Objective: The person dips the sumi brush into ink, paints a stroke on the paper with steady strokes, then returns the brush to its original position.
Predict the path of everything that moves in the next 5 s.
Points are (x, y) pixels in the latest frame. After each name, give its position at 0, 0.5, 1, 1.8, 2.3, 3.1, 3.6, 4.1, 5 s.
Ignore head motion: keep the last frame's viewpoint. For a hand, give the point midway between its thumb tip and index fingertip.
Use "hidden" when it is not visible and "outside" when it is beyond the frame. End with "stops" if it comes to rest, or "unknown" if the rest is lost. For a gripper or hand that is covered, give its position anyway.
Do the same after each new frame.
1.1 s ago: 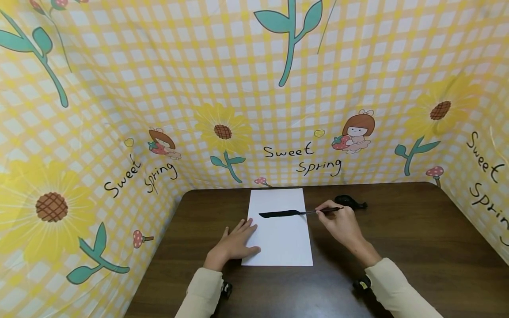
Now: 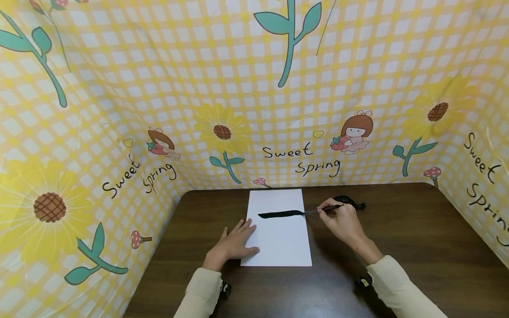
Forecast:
black sumi brush: (321, 210) (320, 209) (321, 209) (324, 206) (329, 202) (342, 196) (351, 192) (360, 186) (370, 186)
right hand: (309, 209) (310, 208) (310, 207) (315, 204) (317, 201) (327, 194) (336, 191) (347, 185) (357, 185)

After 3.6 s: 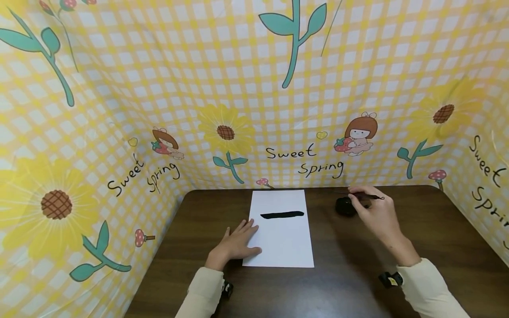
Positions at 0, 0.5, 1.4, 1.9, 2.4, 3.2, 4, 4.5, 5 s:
black sumi brush: (355, 193) (364, 188) (373, 188) (373, 190) (373, 194) (370, 200) (366, 206) (367, 211) (366, 215)
right hand: (339, 192) (350, 187) (360, 187) (359, 189) (359, 194) (353, 198) (357, 207) (355, 211) (355, 217)

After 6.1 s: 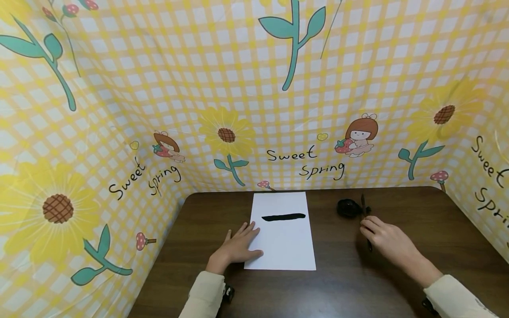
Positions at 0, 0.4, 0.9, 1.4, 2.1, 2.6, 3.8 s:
black sumi brush: (367, 223) (366, 226) (366, 230) stops
right hand: (356, 229) (356, 231) (355, 233) (354, 236) (355, 241) (355, 240) (358, 234)

